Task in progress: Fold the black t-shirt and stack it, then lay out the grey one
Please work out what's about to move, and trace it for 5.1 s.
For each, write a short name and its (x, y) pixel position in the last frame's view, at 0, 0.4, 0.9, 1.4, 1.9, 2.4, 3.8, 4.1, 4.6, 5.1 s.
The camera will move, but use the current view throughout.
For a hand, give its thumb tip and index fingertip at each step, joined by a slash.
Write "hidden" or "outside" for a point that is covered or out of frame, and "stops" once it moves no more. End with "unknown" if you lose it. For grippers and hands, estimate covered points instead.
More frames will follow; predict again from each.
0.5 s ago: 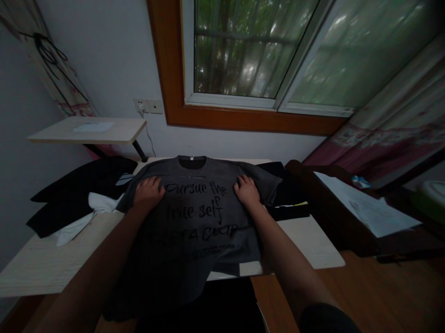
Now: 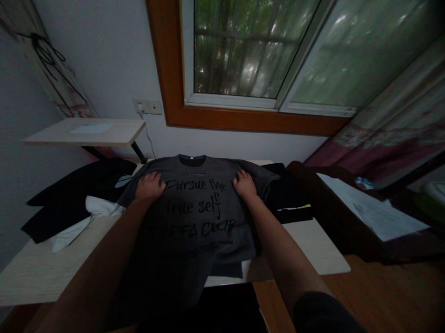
grey t-shirt with black lettering: (193, 214) (193, 209) (194, 209) (193, 210) (194, 209) (193, 208) (191, 192) (192, 192) (192, 193) (192, 188)
left hand: (163, 182)/(161, 174) (163, 179)/(162, 172) (161, 186)/(162, 180) (157, 204)/(156, 197) (143, 206)/(141, 195) (149, 204)/(152, 197) (154, 187)/(154, 175) (151, 197)/(151, 187) (148, 200)/(149, 189) (150, 190)/(151, 180)
right hand: (235, 178)/(238, 172) (233, 174)/(236, 169) (235, 184)/(236, 176) (242, 200)/(241, 191) (242, 199)/(243, 190) (242, 195)/(241, 186) (236, 179)/(237, 173) (239, 190)/(240, 182) (240, 192)/(240, 184) (237, 183)/(237, 176)

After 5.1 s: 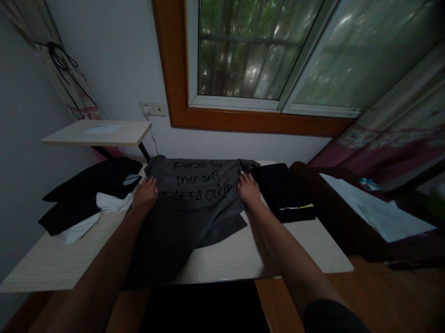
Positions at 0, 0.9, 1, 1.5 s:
right hand: (240, 183)/(239, 176) (247, 195)/(244, 189) (248, 205)/(244, 198) (238, 219)/(235, 199)

